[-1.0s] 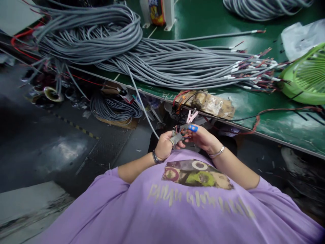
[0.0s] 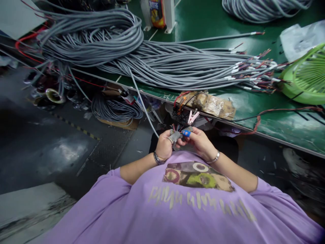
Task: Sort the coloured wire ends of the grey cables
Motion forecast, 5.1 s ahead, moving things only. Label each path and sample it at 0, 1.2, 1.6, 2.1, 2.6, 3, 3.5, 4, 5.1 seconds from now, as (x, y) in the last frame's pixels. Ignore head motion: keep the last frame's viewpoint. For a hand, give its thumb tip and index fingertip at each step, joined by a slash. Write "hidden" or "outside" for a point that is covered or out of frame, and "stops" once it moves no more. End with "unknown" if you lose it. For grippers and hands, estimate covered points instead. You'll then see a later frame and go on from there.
left hand: (180, 132)/(178, 137) (192, 131)/(187, 136) (192, 130)/(186, 135) (192, 132)/(187, 137) (191, 130)/(187, 135) (191, 129)/(187, 135) (189, 132)/(185, 137) (189, 128)/(185, 133) (188, 128)/(184, 133)
right hand: (184, 132)/(187, 135) (202, 107)/(190, 118) (198, 106)/(189, 117) (202, 107)/(190, 117) (199, 112)/(194, 121) (199, 107)/(187, 118) (203, 107)/(190, 117) unknown

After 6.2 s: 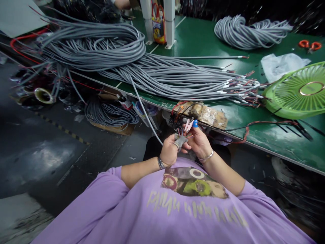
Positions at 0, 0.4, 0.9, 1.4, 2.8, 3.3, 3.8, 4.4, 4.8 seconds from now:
left hand: (187, 136)/(184, 140) (185, 137)/(184, 141) (184, 141)/(183, 145) (193, 154)/(187, 156) (181, 140)/(182, 146) (181, 137)/(181, 143) (189, 137)/(185, 142) (188, 140)/(185, 146) (186, 136)/(185, 141)
right hand: (194, 119)/(183, 126) (194, 119)/(184, 126) (199, 123)/(186, 132) (184, 146)/(186, 146) (180, 136)/(181, 138) (196, 124)/(190, 131) (197, 117)/(188, 127) (200, 115)/(187, 125) (194, 118)/(188, 126)

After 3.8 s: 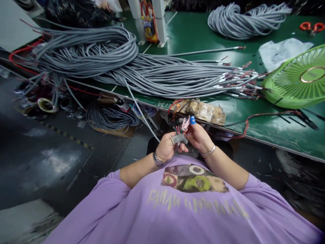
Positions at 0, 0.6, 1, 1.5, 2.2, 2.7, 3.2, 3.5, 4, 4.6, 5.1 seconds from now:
left hand: (185, 136)/(183, 141) (184, 139)/(183, 145) (182, 135)/(183, 140) (183, 135)/(183, 141) (179, 139)/(178, 139) (179, 140)/(174, 142) (180, 142)/(175, 145) (177, 138)/(176, 140) (175, 133)/(177, 138) (184, 145)/(182, 137) (164, 102)/(171, 92)
right hand: (192, 115)/(185, 126) (196, 113)/(184, 124) (190, 116)/(185, 125) (191, 115)/(185, 123) (191, 116)/(184, 125) (194, 118)/(184, 128) (190, 114)/(184, 122) (196, 116)/(185, 124) (201, 119)/(192, 126) (202, 126)/(198, 130) (230, 106)/(227, 99)

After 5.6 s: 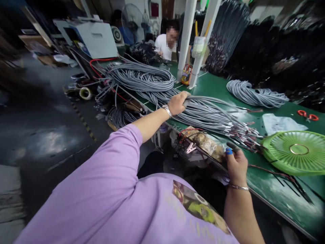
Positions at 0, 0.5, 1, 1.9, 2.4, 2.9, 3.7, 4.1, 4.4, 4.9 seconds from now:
small bunch of grey cables: (184, 99) (195, 113) (160, 142) (159, 131) (155, 134) (155, 129) (158, 134) (159, 133) stops
left hand: (186, 103)/(189, 98) (204, 122)/(202, 121) (184, 170)/(181, 168) (169, 152)/(177, 155) (178, 161)/(180, 160) (170, 149)/(170, 155) (180, 159)/(177, 158) (181, 166)/(177, 166) (181, 172)/(177, 170) (181, 155)/(175, 159)
right hand: (226, 148)/(227, 144) (227, 150)/(226, 144) (226, 149)/(226, 145) (179, 160)/(177, 160) (182, 163)/(178, 164) (178, 163)/(178, 161) (176, 165)/(179, 165) (182, 160)/(182, 162) (180, 162)/(181, 162) (184, 157)/(184, 161)

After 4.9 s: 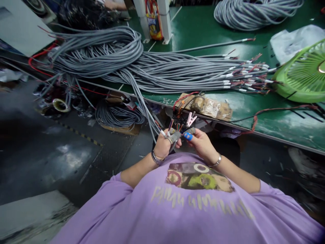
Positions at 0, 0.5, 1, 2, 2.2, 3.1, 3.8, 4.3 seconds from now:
left hand: (181, 132)/(177, 137) (187, 139)/(182, 143) (183, 132)/(180, 139) (188, 134)/(182, 140) (187, 133)/(182, 138) (186, 135)/(181, 143) (183, 135)/(181, 143) (186, 133)/(182, 138)
right hand: (185, 134)/(188, 136) (183, 133)/(185, 134) (184, 132)/(186, 134) (197, 115)/(187, 123) (198, 112)/(186, 121) (199, 117)/(187, 127) (189, 131)/(190, 133) (198, 115)/(191, 122)

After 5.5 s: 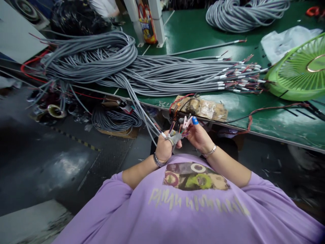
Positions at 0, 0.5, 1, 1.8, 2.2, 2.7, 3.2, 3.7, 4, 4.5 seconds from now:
right hand: (193, 116)/(185, 123) (191, 114)/(184, 122) (189, 128)/(184, 134) (183, 136)/(184, 135) (180, 134)/(182, 136) (181, 134)/(183, 136) (183, 135)/(185, 136) (193, 117)/(185, 126) (191, 114)/(183, 121) (196, 112)/(185, 124)

